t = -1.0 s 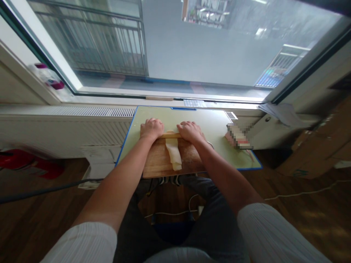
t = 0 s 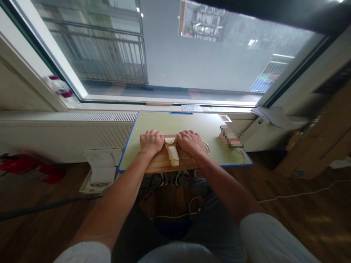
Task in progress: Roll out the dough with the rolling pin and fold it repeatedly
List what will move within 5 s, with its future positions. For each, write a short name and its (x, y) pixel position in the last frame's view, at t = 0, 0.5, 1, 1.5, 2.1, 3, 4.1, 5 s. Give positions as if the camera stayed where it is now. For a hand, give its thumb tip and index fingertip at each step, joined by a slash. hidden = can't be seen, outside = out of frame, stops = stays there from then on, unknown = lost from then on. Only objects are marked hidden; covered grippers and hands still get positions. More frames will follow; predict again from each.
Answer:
wooden rolling pin: (171, 140) (171, 142) (171, 142) (173, 143) (181, 148) (197, 143) (195, 143) (178, 142)
left hand: (161, 134)/(161, 137) (163, 140)/(163, 141) (164, 144)/(166, 138) (170, 135)/(169, 140) (169, 132)/(166, 136) (168, 156)/(177, 152) (175, 152)/(168, 141) (168, 130)/(168, 130)
right hand: (179, 134)/(180, 138) (179, 140)/(179, 140) (179, 144)/(181, 142) (178, 137)/(183, 142) (196, 145)/(204, 153) (211, 151)/(217, 165) (208, 152)/(211, 166) (192, 138)/(195, 145)

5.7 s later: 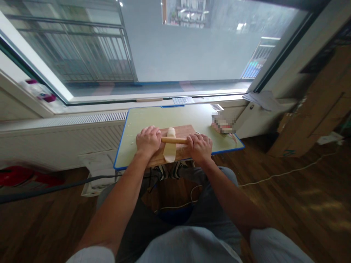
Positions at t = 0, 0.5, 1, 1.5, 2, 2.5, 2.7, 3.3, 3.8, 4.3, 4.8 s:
left hand: (159, 132)/(159, 131) (160, 130)/(160, 133) (158, 130)/(158, 131) (155, 132)/(157, 133) (159, 127)/(157, 130) (161, 126)/(159, 126) (163, 126)/(162, 124) (162, 131)/(162, 127) (162, 131)/(162, 127) (162, 127)/(162, 124) (160, 128)/(160, 125)
right hand: (189, 137)/(189, 137) (190, 136)/(189, 136) (189, 132)/(188, 133) (187, 131)/(186, 134) (188, 125)/(188, 130) (188, 127)/(187, 129) (186, 126)/(190, 123) (189, 133)/(190, 130) (192, 131)/(192, 128) (191, 129)/(191, 124) (190, 129)/(190, 125)

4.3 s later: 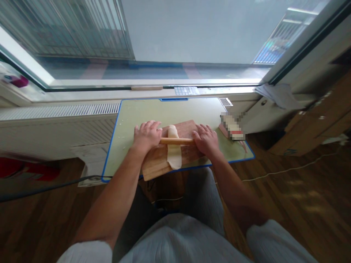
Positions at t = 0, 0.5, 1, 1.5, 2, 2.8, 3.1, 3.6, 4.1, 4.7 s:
wooden rolling pin: (175, 141) (174, 141) (173, 147) (173, 141) (173, 146) (177, 144) (177, 145) (177, 143) (177, 149) (178, 145)
left hand: (160, 128)/(161, 123) (157, 130)/(158, 125) (156, 140)/(157, 132) (157, 128)/(158, 122) (154, 136)/(156, 130) (160, 130)/(161, 129) (162, 129)/(162, 129) (159, 125)/(160, 129) (160, 136)/(160, 131) (160, 130)/(161, 126)
right hand: (195, 131)/(195, 125) (193, 133)/(194, 125) (194, 140)/(193, 134) (191, 132)/(191, 125) (191, 137)/(192, 129) (196, 135)/(191, 127) (197, 139)/(193, 132) (193, 132)/(195, 134) (199, 143)/(197, 137) (198, 136)/(195, 130)

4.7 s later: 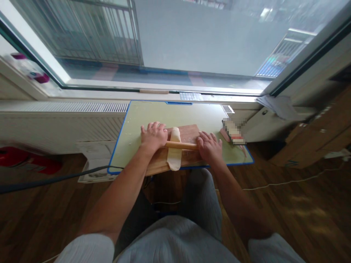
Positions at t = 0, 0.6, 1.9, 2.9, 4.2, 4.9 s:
left hand: (165, 130)/(166, 127) (166, 136)/(166, 130) (168, 136)/(167, 130) (167, 139)/(166, 133) (165, 140)/(166, 134) (166, 134)/(166, 127)
right hand: (200, 138)/(198, 132) (199, 143)/(196, 138) (194, 142)/(192, 135) (193, 146)/(191, 142) (193, 148)/(192, 142) (193, 140)/(192, 137)

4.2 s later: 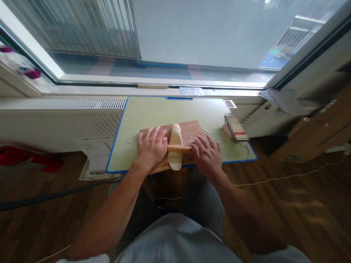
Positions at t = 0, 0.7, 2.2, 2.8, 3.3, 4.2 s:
left hand: (165, 138)/(166, 131) (166, 131)/(166, 124) (166, 144)/(164, 134) (166, 130)/(165, 125) (165, 145)/(163, 137) (164, 142)/(163, 135)
right hand: (194, 145)/(193, 139) (195, 137)/(193, 133) (192, 152)/(194, 141) (192, 137)/(191, 133) (192, 154)/(193, 142) (190, 154)/(190, 143)

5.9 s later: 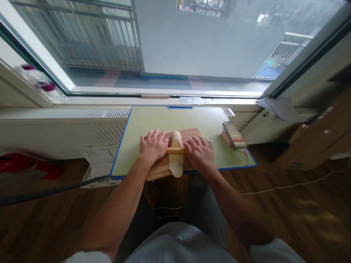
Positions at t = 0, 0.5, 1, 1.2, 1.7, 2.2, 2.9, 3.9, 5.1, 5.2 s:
wooden rolling pin: (177, 150) (177, 154) (177, 155) (178, 160) (176, 154) (177, 162) (177, 155) (192, 130) (189, 132) (189, 132)
strip of pale dough: (176, 154) (176, 154) (176, 154) (176, 154) (176, 154) (176, 154) (176, 154) (177, 152) (177, 145) (177, 144)
left hand: (167, 138)/(165, 132) (167, 145)/(166, 138) (167, 145)/(166, 138) (166, 153)/(165, 144) (167, 143)/(166, 137) (166, 159)/(164, 147) (166, 148)/(166, 141) (176, 174)/(180, 164) (176, 140)/(175, 141) (176, 138)/(175, 140)
right hand: (187, 143)/(188, 139) (187, 153)/(190, 144) (187, 155)/(190, 145) (187, 167)/(190, 153) (186, 153)/(189, 144) (186, 171)/(189, 157) (183, 157)/(187, 146) (197, 142)/(198, 147) (195, 145)/(197, 148) (195, 145)/(197, 148)

